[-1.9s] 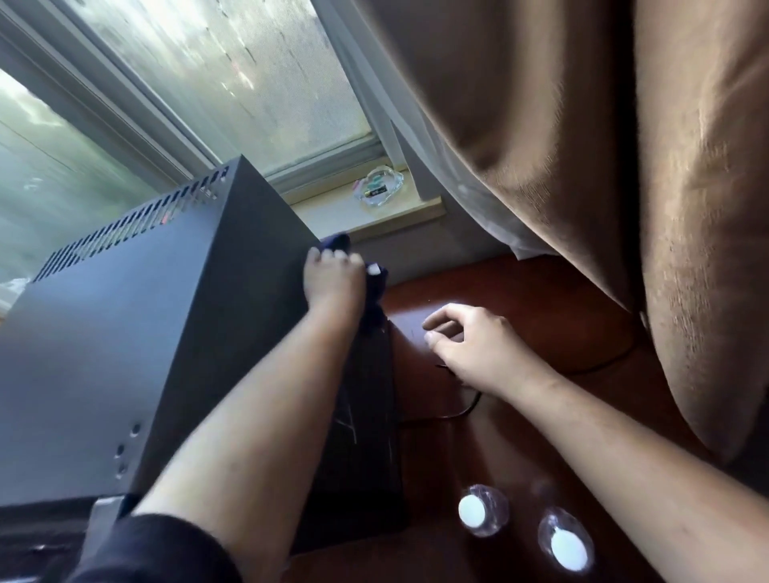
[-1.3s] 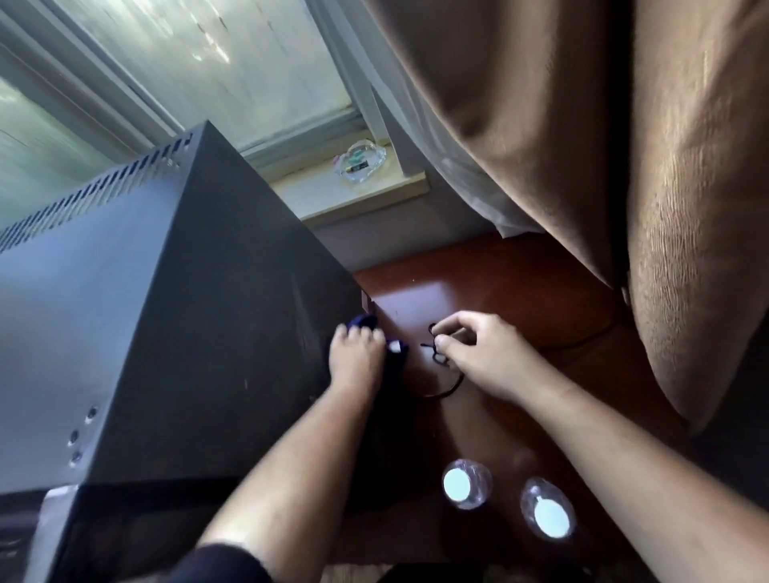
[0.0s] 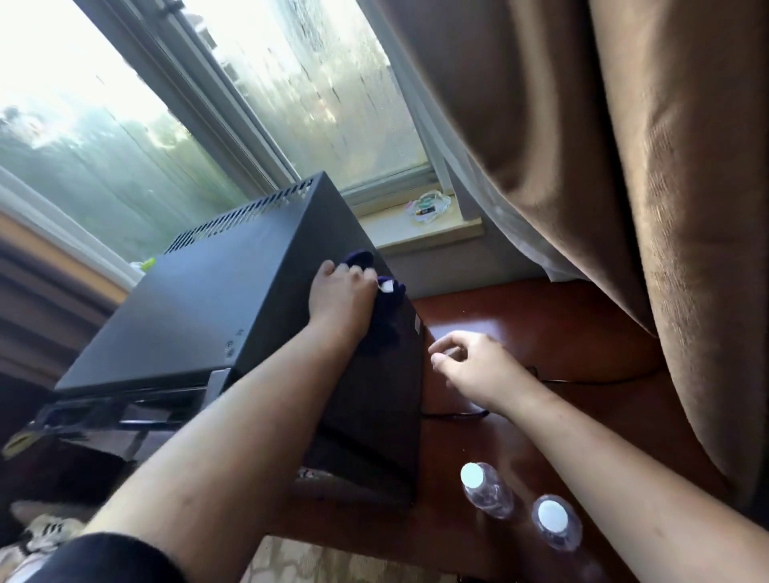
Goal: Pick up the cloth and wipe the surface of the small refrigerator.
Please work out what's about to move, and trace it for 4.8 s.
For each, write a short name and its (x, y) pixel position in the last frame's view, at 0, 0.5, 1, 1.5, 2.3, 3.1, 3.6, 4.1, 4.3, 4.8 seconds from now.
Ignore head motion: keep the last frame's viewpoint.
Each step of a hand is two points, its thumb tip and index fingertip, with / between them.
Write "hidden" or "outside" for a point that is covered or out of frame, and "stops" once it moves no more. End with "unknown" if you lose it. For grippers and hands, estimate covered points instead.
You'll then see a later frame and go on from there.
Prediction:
blue cloth: (382, 295) (416, 406) (376, 344) (358, 343) (433, 517) outside outside outside outside (101, 530)
left hand: (355, 287)/(362, 279) (395, 417)/(397, 414) (352, 346)/(358, 336) (333, 349)/(342, 326) (424, 528)/(427, 497) outside outside outside outside (88, 516)/(113, 519)
right hand: (431, 357)/(429, 361) (446, 363)/(443, 366) (416, 355)/(414, 353) (400, 339)/(405, 326) (435, 466)/(431, 458) outside outside outside outside (88, 530)/(123, 512)

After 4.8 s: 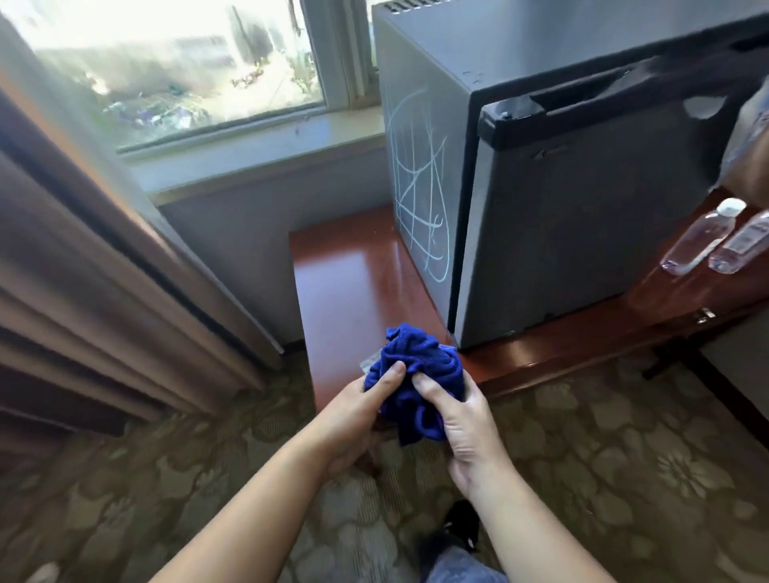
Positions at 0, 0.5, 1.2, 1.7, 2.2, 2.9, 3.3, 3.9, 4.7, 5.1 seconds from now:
blue cloth: (416, 377) (404, 315) (422, 312) (416, 169) (411, 111) (437, 17) (409, 5) (386, 64) (369, 50) (367, 97)
left hand: (401, 359)/(418, 364) (397, 308)/(403, 315) (420, 303)/(422, 312) (411, 152)/(417, 167) (403, 100)/(416, 103) (436, 2)/outside outside (356, 102)/(375, 51) (364, 99)/(361, 27) (359, 131)/(367, 85)
right hand: (409, 377)/(417, 359) (409, 314)/(396, 323) (429, 317)/(429, 320) (426, 174)/(422, 190) (405, 118)/(419, 137) (427, 18)/(455, 24) outside (374, 124)/(389, 87) (351, 69)/(375, 59) (356, 100)/(373, 97)

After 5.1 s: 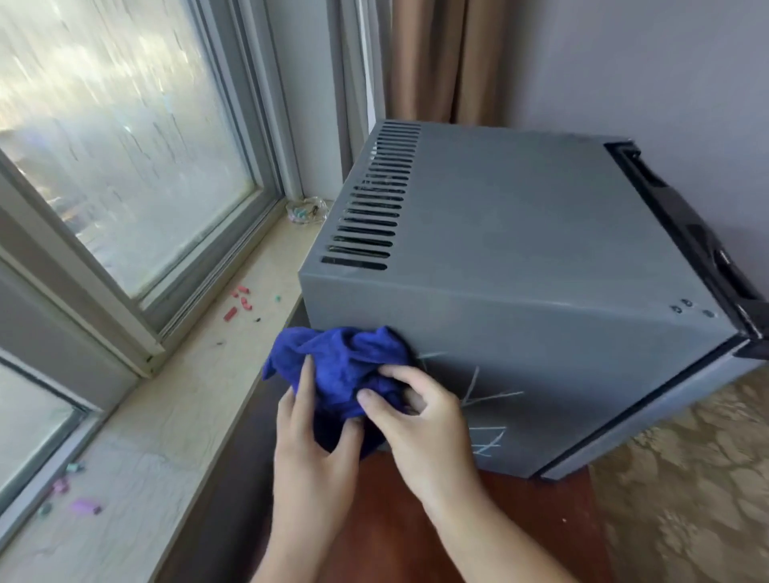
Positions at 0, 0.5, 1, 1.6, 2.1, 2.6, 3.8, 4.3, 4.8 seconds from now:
blue cloth: (342, 375) (559, 422) (527, 368) (384, 423) (562, 469) (417, 448) (474, 479) (339, 451) (452, 450)
left hand: (355, 422)/(312, 358) (577, 483)/(544, 397) (535, 425)/(474, 344) (386, 436)/(366, 402) (565, 481)/(515, 448) (404, 448)/(392, 420) (468, 479)/(476, 468) (331, 445)/(336, 427) (451, 448)/(426, 429)
right hand: (361, 397)/(372, 371) (601, 443)/(612, 420) (569, 394)/(593, 351) (402, 457)/(409, 398) (578, 488)/(588, 447) (436, 456)/(440, 431) (495, 489)/(489, 469) (365, 461)/(366, 449) (489, 450)/(478, 429)

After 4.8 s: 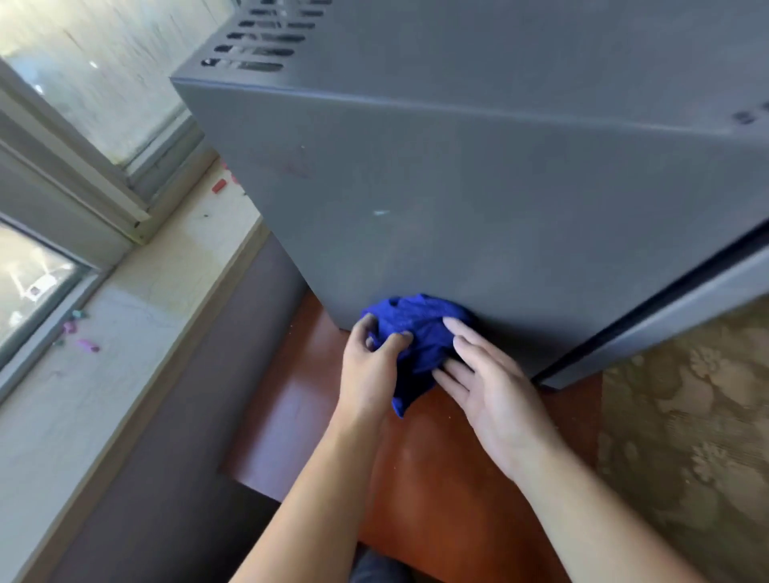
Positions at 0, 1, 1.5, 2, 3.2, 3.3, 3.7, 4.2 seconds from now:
blue cloth: (415, 337) (489, 337) (597, 209) (613, 393) (501, 394) (501, 395) (581, 384) (630, 244)
left hand: (414, 334)/(395, 314) (514, 359)/(470, 326) outside outside (568, 412)/(520, 383) (573, 410)/(522, 384) (702, 374)/(660, 361) outside
right hand: (454, 341)/(446, 317) (572, 355)/(546, 330) outside outside (590, 407)/(567, 395) (597, 410)/(572, 397) (746, 362)/(716, 344) outside

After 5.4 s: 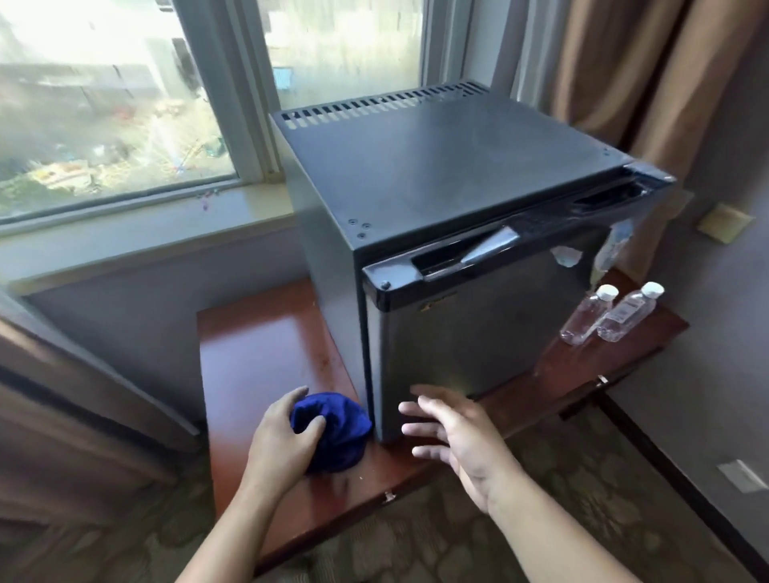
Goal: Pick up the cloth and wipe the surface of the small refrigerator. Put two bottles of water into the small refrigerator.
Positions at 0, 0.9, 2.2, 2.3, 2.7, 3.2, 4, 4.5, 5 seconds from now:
blue cloth: (333, 430) (314, 438) stops
clear water bottle with white cap: (586, 316) (586, 316) (685, 353) (701, 367) (629, 436) (378, 452) (457, 572) outside (467, 535)
clear water bottle with white cap: (628, 313) (628, 313) (700, 343) (716, 351) (712, 404) (465, 398) outside outside outside
dark mini fridge door: (493, 319) (493, 319) (493, 319) (493, 319) (493, 319) (493, 319) (528, 315) (564, 359) (599, 367)
left hand: (321, 422)/(311, 393) (713, 376)/(725, 371) (716, 331)/(700, 310) (733, 341)/(712, 316) (652, 389)/(651, 345) (402, 340)/(373, 274) (451, 452)/(476, 394) outside/(632, 547) (481, 518)/(474, 466)
right hand: (423, 401)/(411, 394) outside/(760, 364) (724, 324)/(722, 307) (736, 329)/(729, 309) outside/(727, 330) (467, 335)/(445, 307) outside/(543, 518) outside outside/(520, 534)

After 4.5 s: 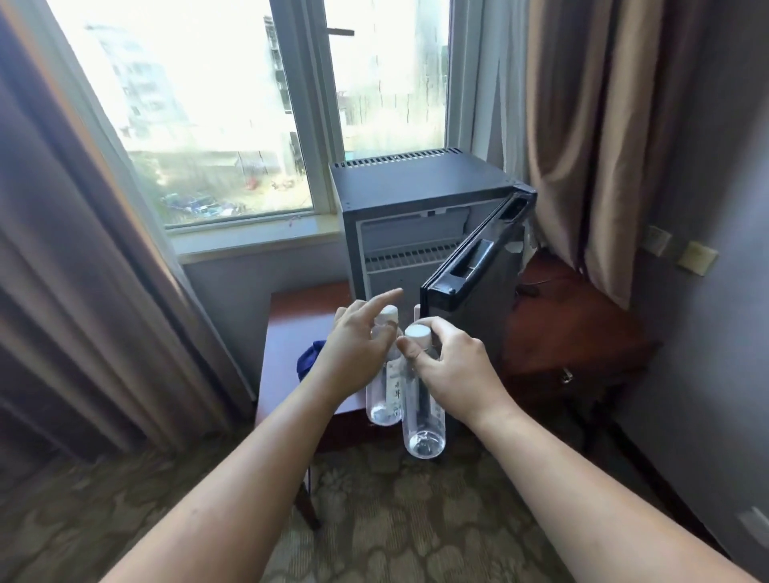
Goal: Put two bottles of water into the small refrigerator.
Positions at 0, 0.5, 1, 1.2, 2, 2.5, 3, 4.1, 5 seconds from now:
clear water bottle with white cap: (386, 379) (376, 353) (392, 308) (402, 302) (395, 286) (392, 278) (386, 280) (406, 281) (406, 281)
clear water bottle with white cap: (422, 397) (403, 365) (406, 307) (417, 303) (414, 283) (413, 274) (409, 275) (426, 279) (426, 279)
dark mini fridge door: (481, 307) (512, 319) (611, 370) (611, 370) (611, 370) (611, 370) (611, 370) (611, 370) (519, 337)
left hand: (390, 325)/(401, 291) (380, 337)/(382, 314) (394, 306)/(396, 289) (404, 299)/(408, 283) unknown
right hand: (400, 339)/(407, 334) (381, 342)/(389, 331) (415, 298)/(415, 296) (420, 292)/(426, 292) unknown

